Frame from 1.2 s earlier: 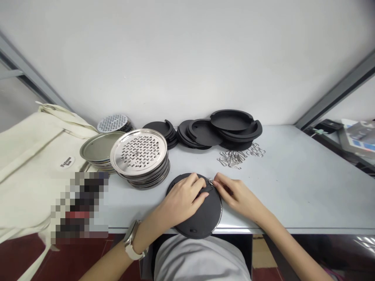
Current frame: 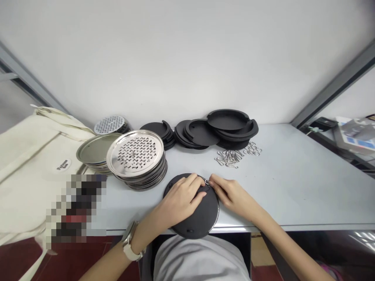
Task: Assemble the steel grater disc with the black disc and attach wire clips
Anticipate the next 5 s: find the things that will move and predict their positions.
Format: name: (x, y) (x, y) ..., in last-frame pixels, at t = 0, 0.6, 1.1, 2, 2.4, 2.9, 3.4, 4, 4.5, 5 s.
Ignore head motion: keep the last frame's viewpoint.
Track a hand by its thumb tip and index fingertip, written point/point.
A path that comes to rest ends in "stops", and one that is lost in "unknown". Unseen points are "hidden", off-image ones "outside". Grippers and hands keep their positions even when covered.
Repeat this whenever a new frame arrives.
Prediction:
left hand: (203, 193)/(205, 190) (203, 191)/(208, 174) (203, 191)/(208, 176) (203, 192)/(210, 181) (203, 191)/(210, 180) (203, 191)/(210, 181) (203, 191)/(210, 182) (203, 192)/(208, 180) (205, 195)/(202, 176) (203, 192)/(208, 174)

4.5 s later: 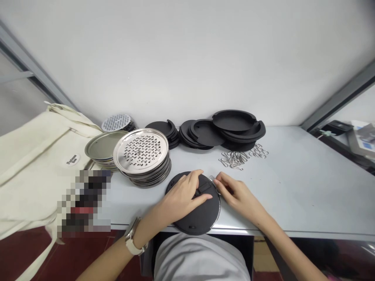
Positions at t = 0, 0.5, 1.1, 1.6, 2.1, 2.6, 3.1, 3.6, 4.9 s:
left hand: (209, 195)/(206, 176) (207, 191)/(211, 175) (206, 191)/(213, 176) (205, 191)/(212, 178) (206, 190)/(213, 177) (206, 190)/(213, 177) (206, 190)/(214, 179) (206, 190)/(214, 179) (206, 191)/(213, 183)
right hand: (217, 181)/(221, 190) (214, 182)/(217, 190) (214, 182)/(215, 189) (214, 183)/(216, 190) (214, 183)/(217, 191) (214, 183)/(216, 191) (214, 183)/(214, 191) (214, 184)/(213, 191) (213, 182)/(218, 192)

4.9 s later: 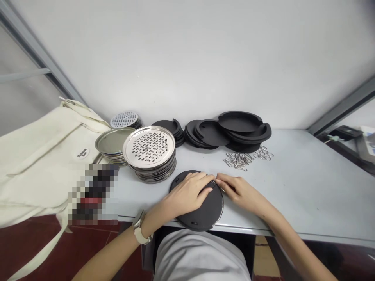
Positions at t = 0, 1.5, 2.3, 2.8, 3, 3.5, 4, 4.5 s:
left hand: (211, 189)/(218, 181) (211, 189)/(218, 180) (209, 186)/(213, 179) (208, 186)/(212, 178) (208, 186)/(212, 172) (208, 187)/(215, 173) (207, 186)/(208, 180) (207, 186)/(205, 185)
right hand: (217, 181)/(222, 190) (221, 183)/(225, 192) (226, 178)/(227, 185) (217, 178)/(218, 185) (216, 179)/(216, 185) (216, 180)/(216, 186) (216, 181)/(222, 187) (216, 180)/(225, 187)

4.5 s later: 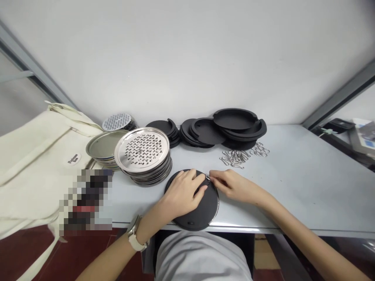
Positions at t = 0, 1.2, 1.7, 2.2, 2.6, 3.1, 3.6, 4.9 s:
right hand: (213, 180)/(222, 187) (213, 181)/(217, 188) (214, 182)/(216, 189) (214, 182)/(218, 190) (213, 183)/(217, 189) (213, 182)/(219, 189) (214, 182)/(220, 191) (216, 178)/(216, 183)

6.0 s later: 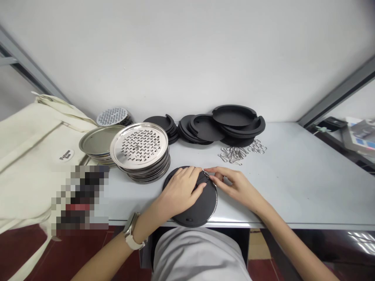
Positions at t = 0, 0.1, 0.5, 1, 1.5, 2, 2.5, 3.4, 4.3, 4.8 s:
metal wire clip: (207, 175) (207, 175) (209, 177) (209, 181) (214, 185) (213, 185) stops
left hand: (204, 184)/(205, 175) (204, 184)/(205, 175) (204, 186)/(202, 185) (203, 190)/(203, 187) (203, 190)/(204, 186) (203, 188)/(206, 186) stops
right hand: (212, 177)/(204, 172) (212, 176)/(205, 172) (214, 181)/(205, 173) (213, 184)/(207, 179) (213, 181)/(216, 181) (213, 179)/(212, 179) (213, 184)/(207, 179) (213, 189)/(209, 181) (213, 184)/(211, 180) (214, 183)/(208, 179)

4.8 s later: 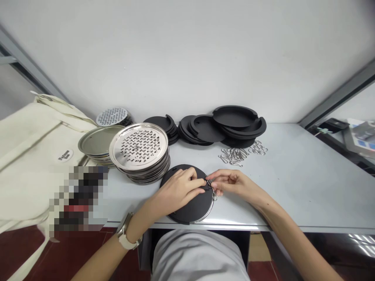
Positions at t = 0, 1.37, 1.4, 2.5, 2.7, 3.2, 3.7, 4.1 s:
right hand: (214, 185)/(208, 181) (215, 196)/(209, 184) stops

